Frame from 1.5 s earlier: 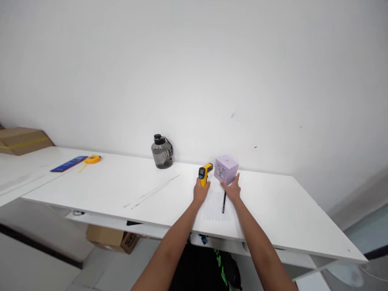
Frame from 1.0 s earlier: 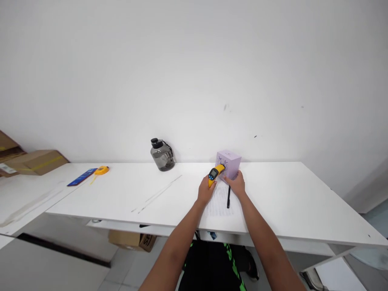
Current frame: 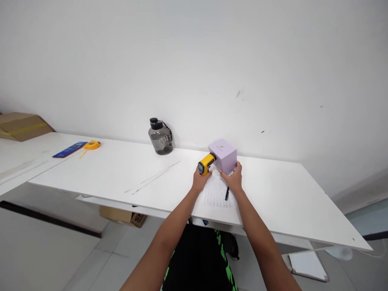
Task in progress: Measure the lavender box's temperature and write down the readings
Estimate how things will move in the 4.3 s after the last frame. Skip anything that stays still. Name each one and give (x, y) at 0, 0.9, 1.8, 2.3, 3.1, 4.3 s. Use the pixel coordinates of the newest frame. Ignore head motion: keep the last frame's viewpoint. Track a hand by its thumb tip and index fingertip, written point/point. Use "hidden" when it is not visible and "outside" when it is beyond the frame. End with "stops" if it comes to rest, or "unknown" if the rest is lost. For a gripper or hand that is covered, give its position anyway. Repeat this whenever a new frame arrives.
yellow infrared thermometer: (206, 163) (207, 165) (207, 165) (207, 165) (207, 165) (199, 160)
lavender box: (224, 156) (224, 156) (224, 156) (224, 156) (224, 156) (234, 157)
left hand: (212, 171)/(207, 166) (211, 172)/(207, 168) (212, 173)/(209, 171) (212, 173)/(210, 172) (213, 173)/(210, 171) (204, 166)/(199, 164)
right hand: (220, 171)/(234, 161) (219, 171)/(234, 161) (219, 171)/(234, 161) (219, 171)/(234, 161) (220, 171)/(234, 161) (228, 168)/(244, 162)

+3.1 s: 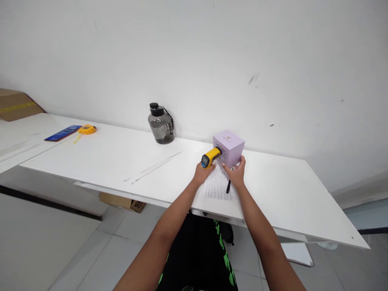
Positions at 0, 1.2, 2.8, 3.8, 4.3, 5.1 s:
yellow infrared thermometer: (210, 157) (202, 151) (199, 157) stops
lavender box: (229, 148) (239, 150) (243, 152) stops
black pen: (229, 185) (229, 185) (244, 200) (246, 185) (247, 185) (250, 187)
sheet of paper with handwriting: (219, 188) (219, 188) (218, 204) (218, 194) stops
left hand: (216, 165)/(212, 163) (206, 158)/(202, 156) (205, 166)/(199, 161) stops
right hand: (223, 164)/(239, 154) (232, 161)/(248, 156) (228, 186)/(228, 193) (231, 181)/(237, 190) stops

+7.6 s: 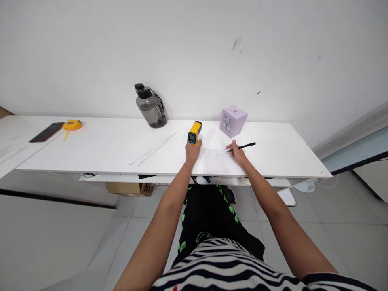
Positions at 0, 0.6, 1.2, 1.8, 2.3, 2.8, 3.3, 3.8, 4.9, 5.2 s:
yellow infrared thermometer: (195, 133) (200, 130) (210, 124) (220, 125) (222, 126) (216, 122) (215, 124) (217, 123) (214, 125) (215, 128)
lavender box: (233, 121) (233, 121) (233, 121) (236, 119) (235, 119) (235, 118) (235, 115) (241, 114) (234, 116) (232, 118)
black pen: (242, 147) (222, 151) (213, 149) stops
left hand: (201, 140)/(196, 136) (204, 139)/(202, 137) (214, 135)/(212, 133) (220, 136)/(219, 130) (221, 136)/(221, 130) (220, 134)/(218, 130) (220, 134)/(219, 131) (220, 134)/(221, 129) (219, 133)/(216, 131) (222, 135)/(218, 132)
right hand: (233, 139)/(226, 149) (218, 142)/(213, 140) (229, 136)/(230, 127) (227, 129)/(245, 125) (226, 127)/(246, 122) (228, 130)/(243, 119) (228, 127)/(246, 118) (231, 127)/(250, 119) (226, 129)/(242, 120) (225, 130)/(241, 122)

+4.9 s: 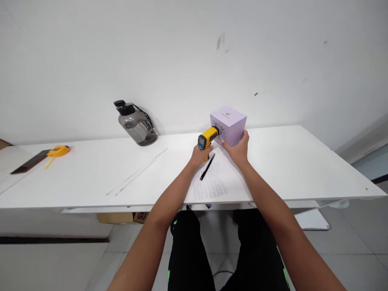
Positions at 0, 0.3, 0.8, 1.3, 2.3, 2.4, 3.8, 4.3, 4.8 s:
right hand: (222, 142)/(241, 129) (221, 143)/(240, 131) (221, 143)/(238, 132) (221, 144)/(239, 131) (221, 145)/(238, 132) (221, 145)/(238, 132) (221, 145)/(238, 132) (223, 144)/(242, 130) (230, 141)/(251, 127)

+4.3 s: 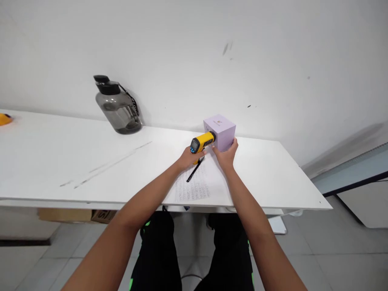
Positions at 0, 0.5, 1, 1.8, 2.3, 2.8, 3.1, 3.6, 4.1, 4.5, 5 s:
yellow infrared thermometer: (202, 143) (202, 141) (191, 135) (191, 134) (194, 135) (197, 136) (198, 137) (194, 135) stops
black pen: (195, 170) (195, 170) (194, 169) (210, 174) (218, 176) (217, 164) stops
left hand: (207, 153)/(204, 149) (208, 151)/(204, 148) (199, 141)/(195, 143) (198, 140)/(194, 140) (199, 142)/(196, 141) (201, 143)/(197, 142) (202, 144)/(197, 143) (199, 142)/(196, 141) stops
right hand: (213, 146)/(232, 136) (219, 145)/(242, 136) (202, 167)/(193, 160) (204, 170)/(209, 174) (201, 169)/(202, 172) (203, 163)/(212, 174) (200, 165)/(213, 173) (201, 165)/(214, 172) stops

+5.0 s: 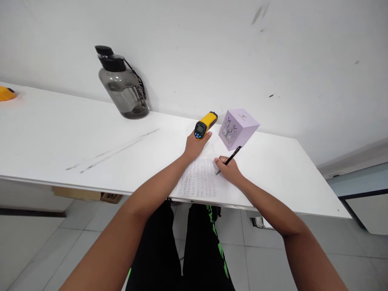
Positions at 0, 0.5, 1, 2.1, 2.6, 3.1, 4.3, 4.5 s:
lavender box: (238, 129) (238, 129) (238, 129) (238, 129) (239, 129) hidden (231, 134) (231, 134)
black pen: (230, 158) (231, 158) (233, 160) (216, 170) stops
left hand: (211, 133)/(206, 133) (211, 133)/(206, 133) (211, 133)/(206, 133) (211, 133)/(207, 131) (212, 137)/(203, 125) (209, 138)/(201, 123) (213, 135)/(207, 128) (214, 135)/(208, 128)
right hand: (214, 159)/(226, 166) (214, 159)/(226, 166) (215, 157)/(218, 168) (237, 141)/(256, 133) (230, 144)/(253, 134) unknown

